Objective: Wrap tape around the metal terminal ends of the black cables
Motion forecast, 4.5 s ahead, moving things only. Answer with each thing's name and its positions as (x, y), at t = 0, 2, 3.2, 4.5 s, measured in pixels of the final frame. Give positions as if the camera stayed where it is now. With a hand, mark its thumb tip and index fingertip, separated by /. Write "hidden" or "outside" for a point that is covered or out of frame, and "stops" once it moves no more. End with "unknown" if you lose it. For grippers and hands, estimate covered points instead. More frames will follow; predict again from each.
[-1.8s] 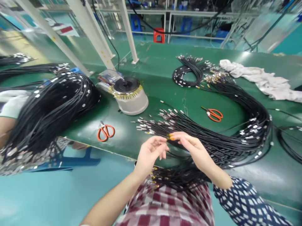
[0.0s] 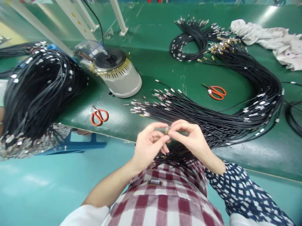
black cable with metal terminal: (168, 134) (170, 141) (166, 137) (162, 143)
piece of yellow tape: (167, 132) (171, 139) (166, 136) (161, 139)
left hand: (171, 135)/(166, 127) (173, 141)/(166, 133) (171, 139)/(165, 141) (164, 142)/(163, 144)
right hand: (169, 133)/(171, 136) (176, 141)/(173, 143) (169, 134)/(170, 140) (170, 123)/(169, 126)

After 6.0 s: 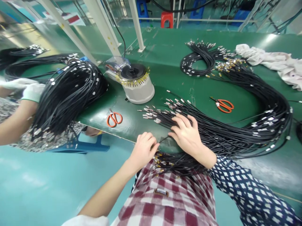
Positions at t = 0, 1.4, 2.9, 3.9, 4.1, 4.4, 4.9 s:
left hand: (159, 143)/(155, 148) (181, 143)/(175, 137) (175, 137)/(176, 138) (179, 142)/(176, 143) (179, 142)/(177, 143) (181, 145)/(174, 144) (178, 142)/(175, 144)
right hand: (171, 131)/(173, 131) (180, 138)/(187, 136) (182, 137)/(187, 137) (181, 137)/(190, 136) (180, 137)/(190, 136) (180, 140)/(194, 143) (176, 137)/(185, 132)

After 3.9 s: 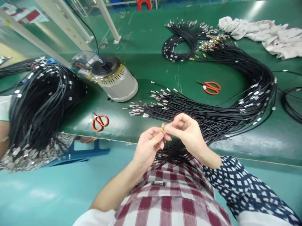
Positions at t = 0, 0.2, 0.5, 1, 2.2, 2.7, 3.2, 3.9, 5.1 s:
black cable with metal terminal: (163, 131) (164, 131) (162, 133) (160, 130) (156, 132) (154, 131) (160, 135) (159, 134) (160, 139)
piece of yellow tape: (163, 129) (163, 130) (162, 132) (160, 130) (155, 130) (154, 128) hidden hidden hidden
left hand: (165, 133)/(163, 135) (165, 132)/(164, 135) (168, 136)/(162, 135) (165, 134)/(163, 136) (158, 131)/(159, 136) (157, 132)/(158, 136) (163, 136)/(164, 135) (159, 135)/(162, 136) (163, 142)/(163, 144)
right hand: (165, 128)/(176, 125) (165, 128)/(176, 125) (165, 131)/(180, 131) (160, 129)/(171, 121) (153, 127)/(157, 130) (159, 121)/(158, 125) (158, 130)/(159, 134) (160, 128)/(165, 134) (157, 139)/(163, 143)

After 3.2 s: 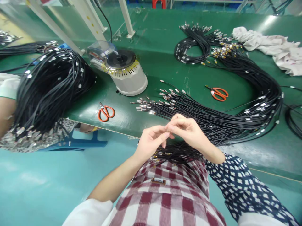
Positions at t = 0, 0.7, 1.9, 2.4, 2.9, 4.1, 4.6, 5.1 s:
black cable with metal terminal: (168, 133) (165, 132) (167, 137) (160, 133) (158, 133) hidden hidden hidden
black cable with metal terminal: hidden hidden hidden hidden hidden (162, 127) (163, 135) (163, 133)
piece of yellow tape: hidden hidden hidden hidden hidden hidden (139, 51) (136, 45)
left hand: (171, 134)/(171, 133) (165, 133)/(168, 134) (171, 140)/(169, 142) (157, 152)/(156, 152) (147, 140)/(150, 137) (165, 123)/(165, 126) (157, 121)/(165, 127) (157, 121)/(165, 127)
right hand: (168, 128)/(167, 132) (167, 126)/(171, 133) (165, 136)/(170, 141) (169, 124)/(168, 123) (170, 118)/(171, 120) (166, 113)/(165, 111) (139, 49)/(143, 58) (137, 45)/(139, 50)

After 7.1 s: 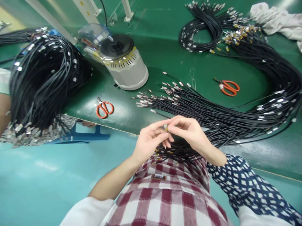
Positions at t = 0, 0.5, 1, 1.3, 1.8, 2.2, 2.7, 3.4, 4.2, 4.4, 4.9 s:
piece of yellow tape: hidden hidden hidden hidden hidden hidden (165, 116) (175, 118) (169, 130) stops
left hand: (170, 133)/(172, 120) (170, 133)/(172, 120) (169, 132)/(168, 122) (171, 132)/(165, 132) (171, 130)/(168, 131) (172, 133)/(168, 135) (169, 136)/(169, 139) (166, 125)/(166, 125) (171, 134)/(172, 123) stops
right hand: (168, 128)/(170, 130) (168, 127)/(170, 130) (170, 126)/(170, 130) (168, 127)/(169, 130) (168, 126)/(170, 129) (168, 128)/(168, 130) (167, 123)/(166, 124) (176, 127)/(176, 125) (169, 130)/(176, 125) stops

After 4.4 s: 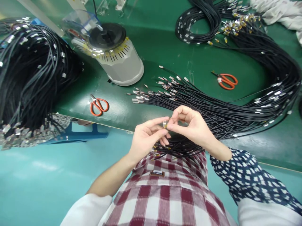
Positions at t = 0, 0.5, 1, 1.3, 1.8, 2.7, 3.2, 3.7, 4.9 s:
black cable with metal terminal: (165, 127) (165, 127) (165, 125) (163, 125) (164, 126) (165, 136) (166, 132) hidden hidden
black cable with metal terminal: hidden hidden hidden hidden hidden hidden hidden (175, 103) (151, 129)
piece of yellow tape: (166, 126) (165, 126) (165, 124) (164, 125) (165, 126) (165, 134) hidden hidden hidden
left hand: (169, 130)/(169, 118) (168, 130)/(169, 119) (165, 125)/(168, 119) (168, 130)/(161, 128) (168, 128)/(164, 131) (169, 138)/(168, 140) (153, 134)/(154, 139) (152, 114)/(152, 112) (147, 115)/(151, 119)
right hand: (166, 126)/(174, 121) (166, 126)/(174, 121) (166, 125)/(174, 120) (166, 124)/(174, 119) (165, 124)/(178, 117) (164, 133)/(171, 120) (171, 105)/(173, 105) (173, 108)/(175, 108) (128, 26)/(134, 43)

